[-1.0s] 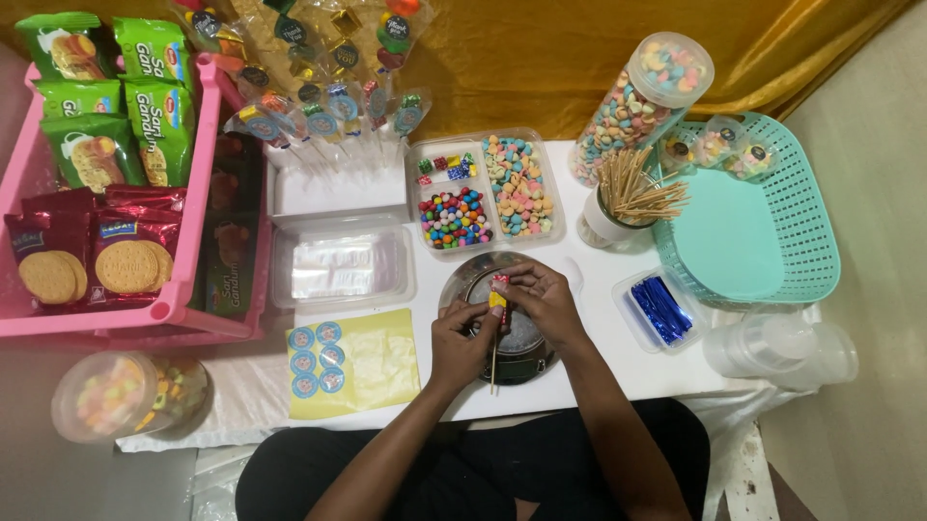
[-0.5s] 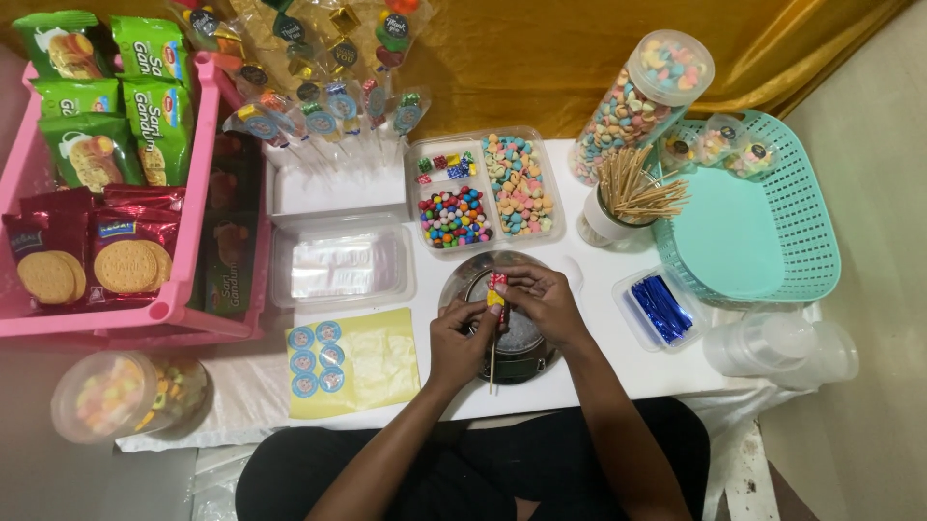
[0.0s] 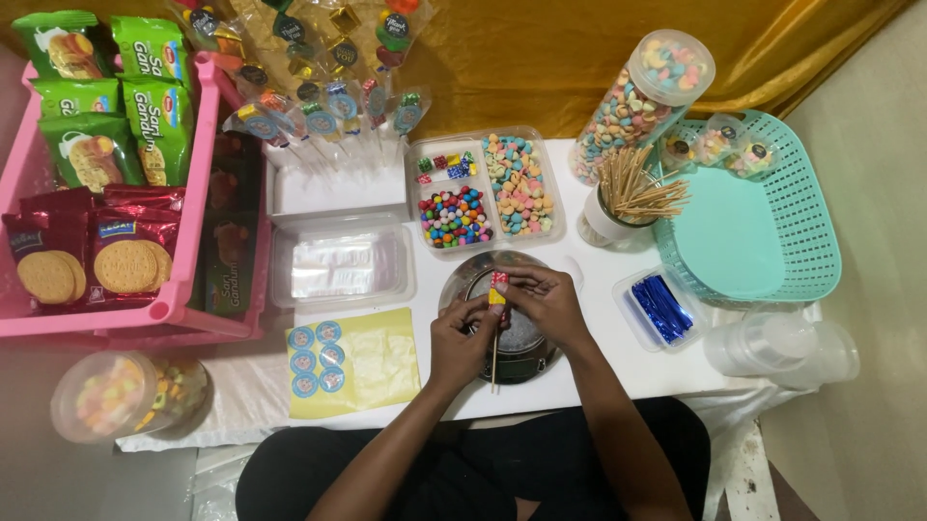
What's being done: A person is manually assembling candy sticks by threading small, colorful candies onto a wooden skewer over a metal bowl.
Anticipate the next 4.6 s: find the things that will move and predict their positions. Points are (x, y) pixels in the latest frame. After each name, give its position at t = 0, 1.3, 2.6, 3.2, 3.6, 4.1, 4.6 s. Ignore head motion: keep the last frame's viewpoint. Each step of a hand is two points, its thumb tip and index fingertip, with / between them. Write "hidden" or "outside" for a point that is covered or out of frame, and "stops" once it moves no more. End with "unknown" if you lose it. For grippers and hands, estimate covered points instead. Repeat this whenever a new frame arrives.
wooden skewer with red and yellow candies: (497, 305) (511, 294) (511, 311) (506, 312) stops
left hand: (504, 308)/(497, 293) (508, 343)/(500, 346) (510, 356)/(496, 367) stops
right hand: (496, 287)/(499, 261) (513, 284)/(515, 256) (513, 289)/(515, 269) (506, 308)/(507, 279) (504, 309)/(505, 279) (499, 319)/(503, 281) (503, 331)/(501, 282)

